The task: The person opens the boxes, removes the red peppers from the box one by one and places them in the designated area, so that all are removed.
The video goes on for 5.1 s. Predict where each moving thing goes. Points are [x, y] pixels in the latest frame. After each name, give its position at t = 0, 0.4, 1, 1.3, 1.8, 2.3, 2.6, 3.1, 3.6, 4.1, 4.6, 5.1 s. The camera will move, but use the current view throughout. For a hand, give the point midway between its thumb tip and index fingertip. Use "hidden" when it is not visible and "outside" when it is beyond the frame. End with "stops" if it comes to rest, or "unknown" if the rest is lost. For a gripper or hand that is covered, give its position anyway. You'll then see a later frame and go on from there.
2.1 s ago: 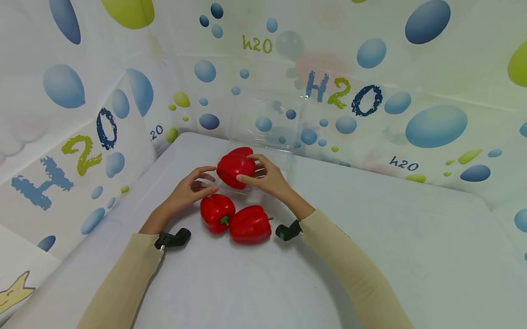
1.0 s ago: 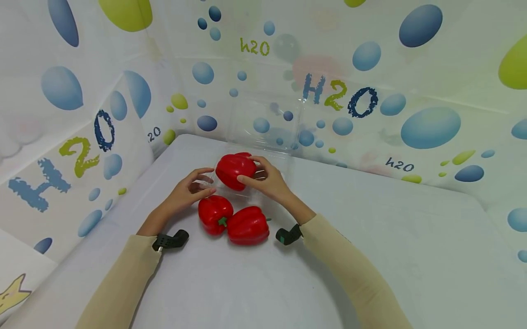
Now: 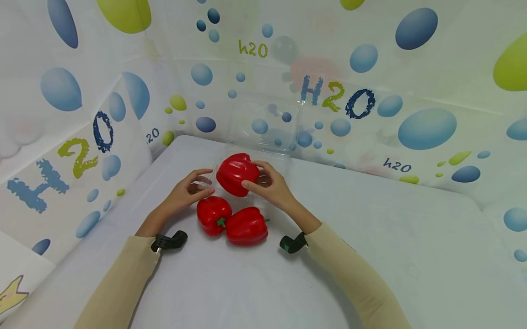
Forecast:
red bell pepper: [237, 177] [236, 181] [235, 186] [232, 191] [230, 198] [228, 202] [227, 205] [223, 211] [220, 218] [216, 228] [209, 244] [203, 260]
right hand: [241, 173] [241, 176] [240, 182] [238, 186] [235, 194] [232, 198] [231, 200] [228, 205] [225, 212] [222, 223] [215, 237] [208, 254]

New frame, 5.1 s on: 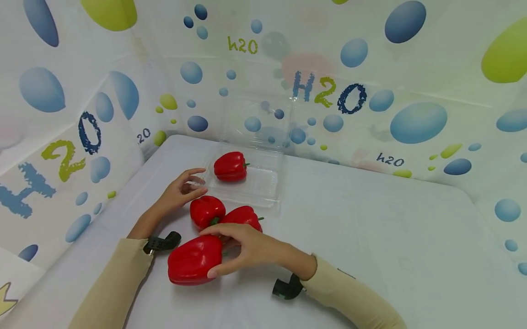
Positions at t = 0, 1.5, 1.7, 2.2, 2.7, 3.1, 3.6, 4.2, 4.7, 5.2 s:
red bell pepper: [195, 260] [193, 271] stops
right hand: [200, 254] [197, 267] [197, 268] [199, 267] [201, 263] [203, 258] [208, 255] [215, 239] [221, 228] [223, 217]

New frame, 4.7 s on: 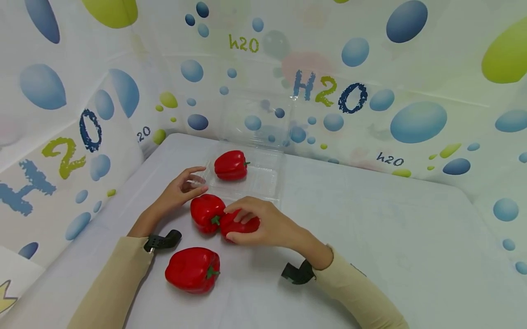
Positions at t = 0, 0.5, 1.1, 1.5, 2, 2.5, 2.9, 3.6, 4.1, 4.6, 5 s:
right hand: [223, 226] [224, 216] [233, 199] [235, 193] [240, 184] [240, 175] [238, 170] [235, 163] [230, 164] [231, 165] [231, 168]

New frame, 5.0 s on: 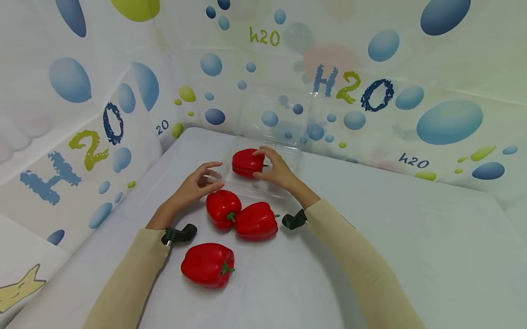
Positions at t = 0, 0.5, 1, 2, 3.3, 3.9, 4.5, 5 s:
red bell pepper: [248, 163] [251, 162] [252, 162] [252, 163] [253, 168] [256, 168] [258, 174] [259, 180]
right hand: [248, 165] [250, 163] [251, 163] [252, 163] [256, 169] [261, 169] [265, 176] [267, 182]

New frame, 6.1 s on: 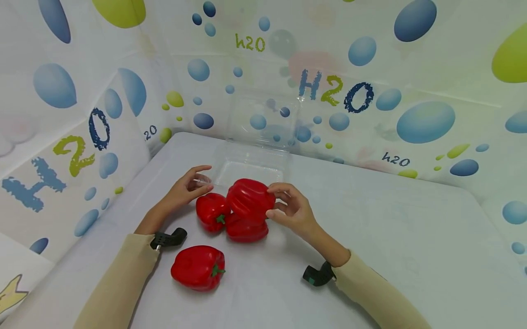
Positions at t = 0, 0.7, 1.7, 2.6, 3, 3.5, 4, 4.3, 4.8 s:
red bell pepper: [250, 201] [250, 218] [249, 242] [248, 258] [247, 261] stops
right hand: [263, 200] [262, 216] [260, 243] [257, 256] [255, 261] [254, 262] [254, 262] [254, 260] [262, 257]

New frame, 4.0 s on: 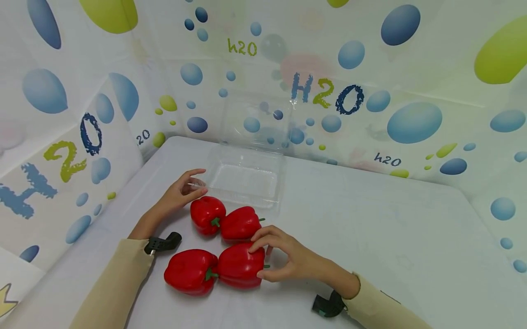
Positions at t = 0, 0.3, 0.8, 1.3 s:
right hand: [248, 263] [249, 262] [256, 258] [272, 253]

